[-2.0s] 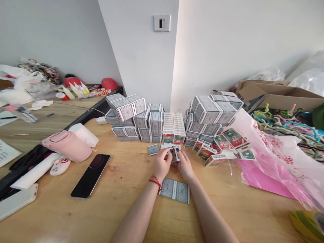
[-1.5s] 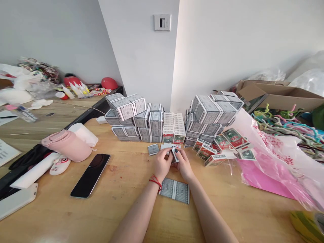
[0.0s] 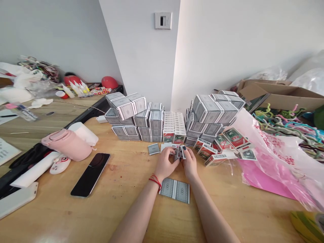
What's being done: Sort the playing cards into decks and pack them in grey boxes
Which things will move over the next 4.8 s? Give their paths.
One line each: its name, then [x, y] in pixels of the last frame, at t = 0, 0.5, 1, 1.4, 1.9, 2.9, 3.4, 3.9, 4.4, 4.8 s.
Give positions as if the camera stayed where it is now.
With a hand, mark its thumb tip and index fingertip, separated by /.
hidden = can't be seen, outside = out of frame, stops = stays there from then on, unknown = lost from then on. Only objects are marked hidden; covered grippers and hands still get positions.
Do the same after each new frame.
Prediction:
left hand: [177, 159]/[177, 156] [178, 161]/[178, 150] [177, 161]/[178, 147] [177, 161]/[178, 147] [178, 161]/[178, 148] stops
right hand: [185, 150]/[183, 148] [183, 151]/[183, 146] [181, 151]/[181, 145] [180, 151]/[180, 146] [181, 151]/[180, 146] [181, 151]/[179, 148] [181, 151]/[181, 144] [180, 152]/[181, 145] [179, 154]/[178, 147] [178, 155]/[181, 145]

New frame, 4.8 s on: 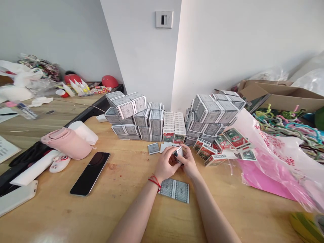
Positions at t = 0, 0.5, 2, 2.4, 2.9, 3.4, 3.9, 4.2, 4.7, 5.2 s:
left hand: [180, 163]/[180, 149] [172, 151]/[173, 145] [175, 160]/[178, 152] [177, 163]/[177, 149] [179, 163]/[177, 148] [174, 158]/[172, 145] [171, 159]/[175, 146] [169, 158]/[174, 146] [169, 157]/[175, 146] [169, 159]/[177, 147]
right hand: [178, 155]/[180, 145] [175, 157]/[182, 145] [174, 161]/[174, 146] [178, 156]/[179, 143] [180, 157]/[179, 144] [178, 155]/[175, 146] [179, 153]/[178, 149] [177, 154]/[177, 151] [177, 155]/[178, 156] [178, 154]/[179, 157]

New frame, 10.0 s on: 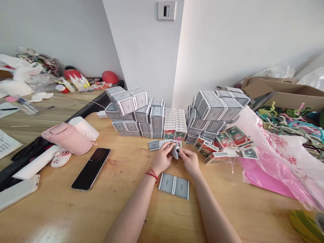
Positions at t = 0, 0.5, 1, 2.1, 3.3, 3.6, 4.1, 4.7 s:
left hand: [170, 155]/[177, 144] [170, 156]/[178, 145] [171, 156]/[180, 146] [171, 155]/[180, 146] [170, 154]/[176, 143] [174, 155]/[173, 139] [177, 151]/[178, 151] [173, 148]/[174, 158]
right hand: [178, 151]/[176, 149] [179, 151]/[177, 150] [181, 151]/[179, 149] [180, 151]/[178, 150] [175, 154]/[174, 148] [177, 152]/[175, 152] [180, 150]/[178, 155] [177, 152]/[178, 161]

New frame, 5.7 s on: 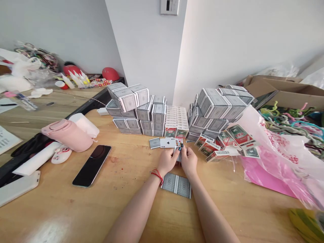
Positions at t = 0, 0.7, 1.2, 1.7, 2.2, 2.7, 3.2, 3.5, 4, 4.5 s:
left hand: [179, 150]/[177, 159] [175, 146]/[177, 154] [173, 145]/[178, 152] [174, 144]/[178, 151] [176, 147]/[176, 153] [176, 147]/[176, 153] [175, 147]/[175, 150] [175, 146]/[174, 154] [175, 147]/[175, 152] [172, 144]/[173, 150]
right hand: [183, 147]/[185, 157] [178, 147]/[176, 154] [178, 147]/[176, 155] [176, 148]/[175, 156] [181, 148]/[180, 153] [180, 149]/[180, 156] [179, 148]/[178, 151] [180, 147]/[180, 154] [179, 151]/[179, 154] [179, 149]/[177, 153]

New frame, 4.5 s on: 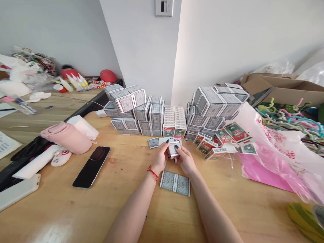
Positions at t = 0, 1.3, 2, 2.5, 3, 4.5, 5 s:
small stack of playing cards: [174, 149] [175, 150] [178, 149] [180, 146] [179, 145] [176, 143] [179, 141]
ace of clubs card: [165, 140] [165, 140] [165, 140] [165, 140] [165, 140] [169, 141] [170, 145]
left hand: [170, 143]/[171, 149] [173, 147]/[172, 151] [174, 148]/[171, 157] [154, 141]/[152, 145] [167, 148]/[168, 138] [168, 147]/[172, 144] [165, 146]/[169, 146]
right hand: [177, 148]/[175, 152] [176, 147]/[177, 160] [179, 146]/[181, 158] [180, 146]/[179, 156] [180, 147]/[178, 155] [181, 146]/[185, 141] [187, 145]/[186, 144]

